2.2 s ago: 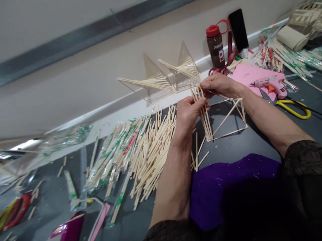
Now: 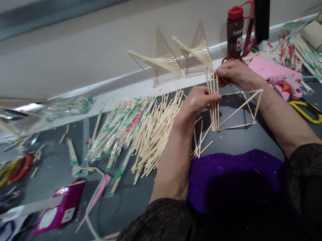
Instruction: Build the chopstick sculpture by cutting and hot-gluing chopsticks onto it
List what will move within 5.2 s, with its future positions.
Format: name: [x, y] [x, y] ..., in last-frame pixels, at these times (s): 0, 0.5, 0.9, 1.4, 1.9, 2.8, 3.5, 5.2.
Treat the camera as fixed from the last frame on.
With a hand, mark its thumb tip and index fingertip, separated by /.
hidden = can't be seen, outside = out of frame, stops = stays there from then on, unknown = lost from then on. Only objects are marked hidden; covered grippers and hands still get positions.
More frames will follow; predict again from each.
wooden chopstick: [218, 102] [218, 102] [217, 101] [218, 101] [218, 101] [218, 101] [246, 44] [155, 98]
left hand: [222, 97]/[219, 99] [222, 97]/[218, 99] [222, 97]/[219, 101] [222, 96]/[219, 99] [222, 96]/[219, 99] [223, 94]/[219, 98] [197, 71]/[195, 72] unknown
right hand: [210, 72]/[219, 80] [211, 70]/[217, 79] [214, 70]/[216, 79] [212, 71]/[217, 79] [211, 70]/[216, 78] [216, 72]/[217, 71] outside/[282, 5] [270, 154]/[280, 165]

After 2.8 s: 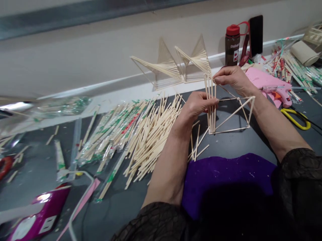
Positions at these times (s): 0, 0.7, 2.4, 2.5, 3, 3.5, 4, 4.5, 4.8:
wooden chopstick: [215, 107] [241, 58] [163, 103] [207, 125] [211, 133] [206, 155] [213, 177] [221, 176] [224, 174]
left hand: [220, 101]/[216, 104] [197, 79]/[195, 80] unknown
right hand: [214, 81]/[215, 80] [271, 18]/[270, 29] [262, 157]/[271, 167] [265, 153]/[272, 162] [247, 145]/[246, 153] [239, 142]/[232, 138] [217, 154]/[215, 146] [236, 144]/[234, 142] [240, 140]/[236, 142]

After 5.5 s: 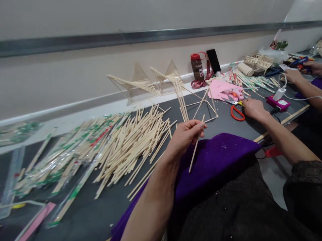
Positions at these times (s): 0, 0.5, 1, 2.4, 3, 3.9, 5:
wooden chopstick: [197, 143] [196, 145] [196, 145] [189, 124] [192, 120] hidden hidden
scissors with red and yellow handles: [238, 104] [236, 105] hidden [229, 117] [218, 127] [221, 129] [218, 130]
left hand: [207, 124]/[206, 129] [206, 123]/[207, 123] [207, 123]/[208, 123] [191, 114]/[196, 113] [198, 124]/[200, 129] [202, 126]/[203, 131] [203, 126]/[205, 129]

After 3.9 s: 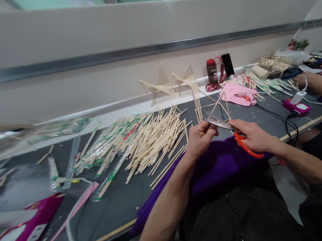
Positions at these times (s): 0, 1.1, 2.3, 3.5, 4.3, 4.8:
left hand: [217, 126]/[218, 131] [218, 127]/[219, 129] [218, 126]/[219, 132] [218, 126]/[219, 133] [219, 126]/[219, 130] [221, 126]/[220, 138]
right hand: [234, 136]/[226, 129] [230, 142]/[223, 128] [230, 144]/[223, 129] [229, 149]/[224, 127] [232, 136]/[225, 128] [230, 149]/[225, 127]

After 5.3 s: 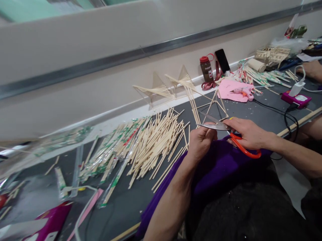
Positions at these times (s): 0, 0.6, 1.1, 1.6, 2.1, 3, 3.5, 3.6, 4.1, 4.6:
scissors with red and yellow handles: [229, 131] [227, 129] [229, 130] [229, 130] [228, 129] [226, 124] [210, 121] [207, 120] [210, 121] [211, 118]
left hand: [216, 126]/[216, 138] [215, 127]/[216, 129] [215, 127]/[217, 136] [215, 128]/[216, 138] [214, 126]/[216, 130] [209, 124]/[210, 124] [195, 120]/[197, 122] [189, 120]/[193, 121] [196, 122]/[195, 126] [192, 119]/[194, 121]
right hand: [229, 139]/[221, 127] [225, 141]/[220, 125] [226, 146]/[220, 124] [231, 135]/[221, 127] [226, 140]/[220, 126] [229, 130]/[221, 123] [214, 130]/[207, 126] [210, 129]/[203, 125] [213, 128]/[204, 124] [213, 125]/[206, 122]

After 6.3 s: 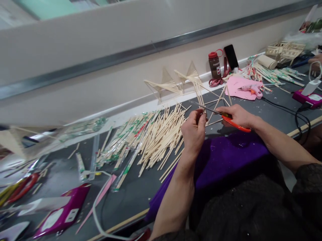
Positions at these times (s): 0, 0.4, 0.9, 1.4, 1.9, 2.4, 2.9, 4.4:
left hand: [204, 114]/[205, 113] [203, 114]/[205, 115] [207, 116]/[208, 114] [206, 115]/[207, 115] [207, 115]/[207, 114] [208, 116]/[209, 115] [208, 117]/[209, 115] [208, 117]/[207, 129]
right hand: [224, 122]/[215, 117] [217, 128]/[211, 114] [219, 127]/[210, 115] [220, 125]/[212, 116] [215, 132]/[209, 110] [216, 133]/[208, 113] [220, 125]/[210, 115] [217, 134]/[208, 115]

